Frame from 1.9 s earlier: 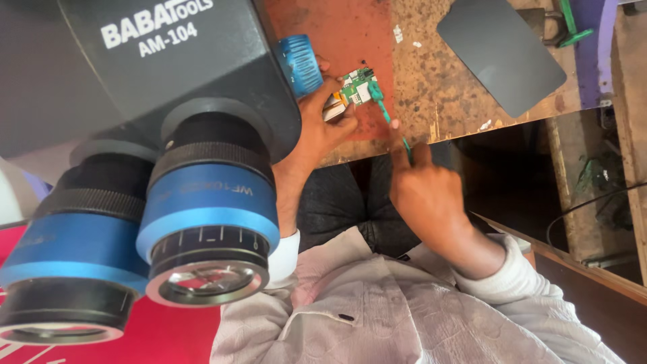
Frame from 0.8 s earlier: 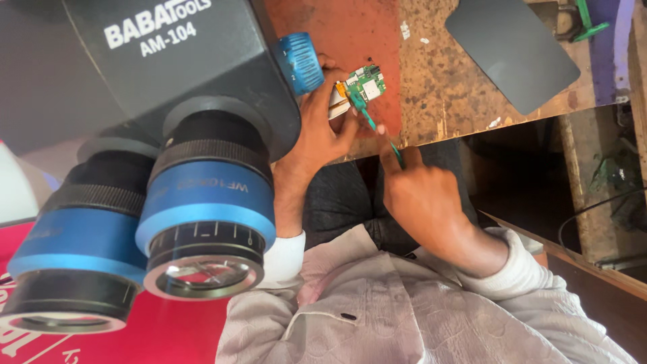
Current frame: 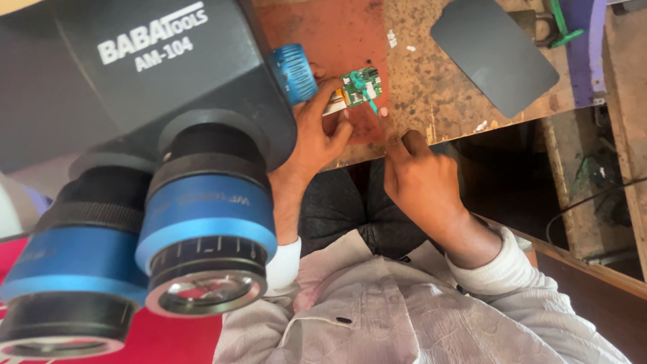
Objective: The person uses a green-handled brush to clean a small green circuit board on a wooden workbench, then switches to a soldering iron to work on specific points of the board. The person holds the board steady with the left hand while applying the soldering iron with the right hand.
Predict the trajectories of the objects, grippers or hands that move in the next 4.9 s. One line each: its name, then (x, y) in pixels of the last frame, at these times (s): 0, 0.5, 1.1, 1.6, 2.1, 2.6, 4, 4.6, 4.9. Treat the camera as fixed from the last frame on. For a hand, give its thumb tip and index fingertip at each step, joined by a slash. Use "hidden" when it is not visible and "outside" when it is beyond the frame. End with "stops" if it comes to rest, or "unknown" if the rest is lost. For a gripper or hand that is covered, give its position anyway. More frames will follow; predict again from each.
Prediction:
green-handled brush: (376, 111) (393, 96) (403, 100) (378, 111) (378, 113) (376, 109) (368, 112) (367, 117) (362, 113)
small green circuit board with attached display: (347, 92) (361, 85) (355, 92) (334, 105) (332, 106) (332, 106) (339, 97) stops
grey and blue stereo microscope: (150, 106) (150, 106) (150, 106) (150, 106) (136, 99) (21, 125) (33, 121) stops
left hand: (342, 116)/(342, 83) (368, 104)/(354, 79) (363, 109)/(349, 77) (339, 124)/(329, 102) (294, 113)/(280, 102) (211, 145)/(209, 127) (354, 111)/(347, 99) (354, 109)/(332, 82) (355, 117)/(329, 79)
right hand: (392, 155)/(386, 109) (404, 144)/(403, 106) (415, 142)/(411, 119) (393, 151)/(384, 107) (389, 154)/(384, 110) (386, 148)/(382, 106) (382, 152)/(374, 108) (385, 157)/(374, 114) (380, 155)/(367, 109)

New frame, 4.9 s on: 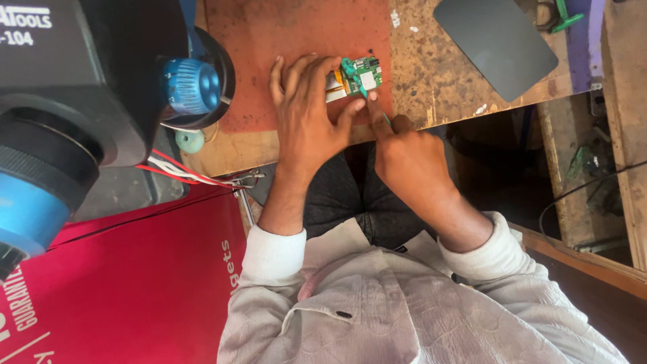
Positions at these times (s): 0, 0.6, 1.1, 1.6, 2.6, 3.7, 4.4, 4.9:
green-handled brush: (367, 98) (368, 118) (390, 104) (392, 101) (383, 97) (379, 85) (431, 27) (431, 27)
small green circuit board with attached display: (345, 80) (346, 76) (344, 76) (347, 73) (350, 66) (349, 63) (365, 68) (361, 70)
left hand: (360, 100)/(336, 61) (341, 94)/(335, 60) (361, 92)/(347, 68) (364, 86)/(350, 76) (365, 82)/(350, 82) (366, 76)/(351, 68) (377, 80)/(365, 63) (373, 81)/(362, 61)
right hand: (384, 140)/(372, 94) (383, 158)/(375, 112) (401, 147)/(402, 101) (402, 149)/(402, 101) (402, 139)/(391, 91) (398, 121)/(391, 74) (529, 40)/(559, 11) unknown

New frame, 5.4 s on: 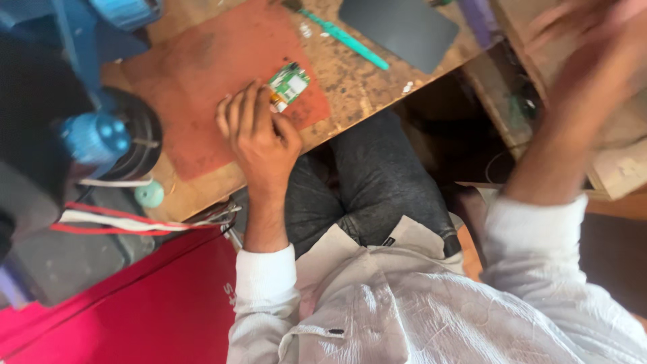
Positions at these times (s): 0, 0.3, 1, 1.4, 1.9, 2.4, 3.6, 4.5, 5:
grey soldering iron: hidden (341, 130) (334, 115) (333, 118) (333, 115) (334, 115) (344, 124) stops
left hand: (269, 111)/(264, 89) (251, 125)/(254, 108) (287, 168)/(287, 168) (342, 199)/(337, 201) (311, 195)/(306, 190) (283, 109)/(253, 84) (298, 119)/(283, 101) unknown

